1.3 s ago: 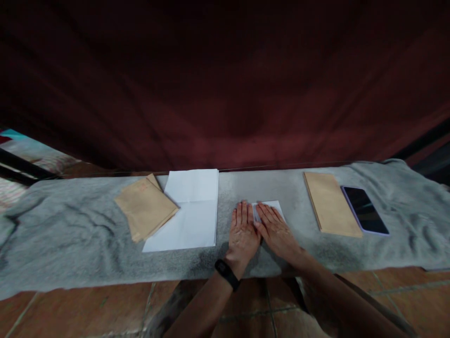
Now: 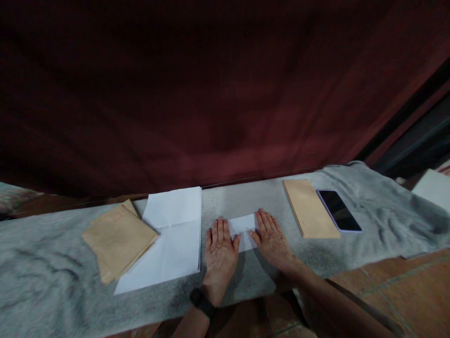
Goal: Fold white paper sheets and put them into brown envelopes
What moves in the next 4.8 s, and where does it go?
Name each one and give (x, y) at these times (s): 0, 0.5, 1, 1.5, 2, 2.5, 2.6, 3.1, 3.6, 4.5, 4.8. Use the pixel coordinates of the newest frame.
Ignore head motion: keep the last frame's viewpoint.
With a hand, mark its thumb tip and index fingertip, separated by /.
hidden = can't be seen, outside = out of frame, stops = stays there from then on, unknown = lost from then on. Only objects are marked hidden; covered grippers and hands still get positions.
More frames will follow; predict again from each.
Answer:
folded white paper sheet: (244, 233) (247, 231) (244, 230) (243, 233) (242, 234) (246, 233) (245, 233) (244, 233) (242, 234) (254, 227) (254, 227)
brown envelope: (120, 241) (120, 241) (120, 241) (120, 241) (120, 241) (120, 241) (120, 241) (125, 243) (193, 236) (205, 245) (205, 245)
left hand: (235, 237)/(227, 221) (245, 242)/(241, 223) (240, 243)/(240, 224) (235, 246)/(231, 227) (232, 246)/(230, 228) (184, 231)/(178, 220) (162, 236)/(154, 230) (166, 236)/(166, 236) (228, 237)/(230, 228) (216, 238)/(208, 220) (225, 243)/(217, 215)
right hand: (252, 233)/(257, 214) (252, 234)/(257, 214) (245, 238)/(243, 220) (252, 234)/(253, 217) (254, 232)/(255, 214) (255, 232)/(256, 215) (255, 232)/(255, 215) (255, 232)/(255, 214) (251, 235)/(246, 223) (243, 243)/(235, 233) (238, 242)/(235, 230)

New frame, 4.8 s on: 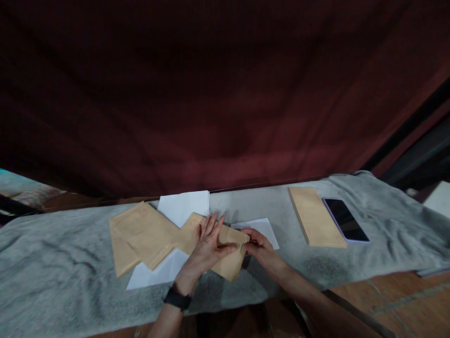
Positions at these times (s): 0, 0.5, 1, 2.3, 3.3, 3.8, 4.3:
folded white paper sheet: (259, 232) (259, 232) (259, 232) (259, 232) (259, 232) (259, 232) (251, 240)
brown envelope: (213, 246) (235, 251) (233, 243) (235, 234) (245, 242) (221, 234) (213, 234)
left hand: (230, 246)/(224, 218) (247, 278)/(244, 226) (242, 263)/(245, 223) (238, 251)/(240, 219) (244, 262)/(249, 226) (219, 249)/(219, 214) (208, 252)/(209, 216)
right hand: (244, 246)/(241, 233) (260, 225)/(255, 218) (261, 240)/(254, 236) (270, 221)/(266, 221) (266, 233)/(260, 230) (268, 221)/(266, 221) (264, 232)/(267, 229)

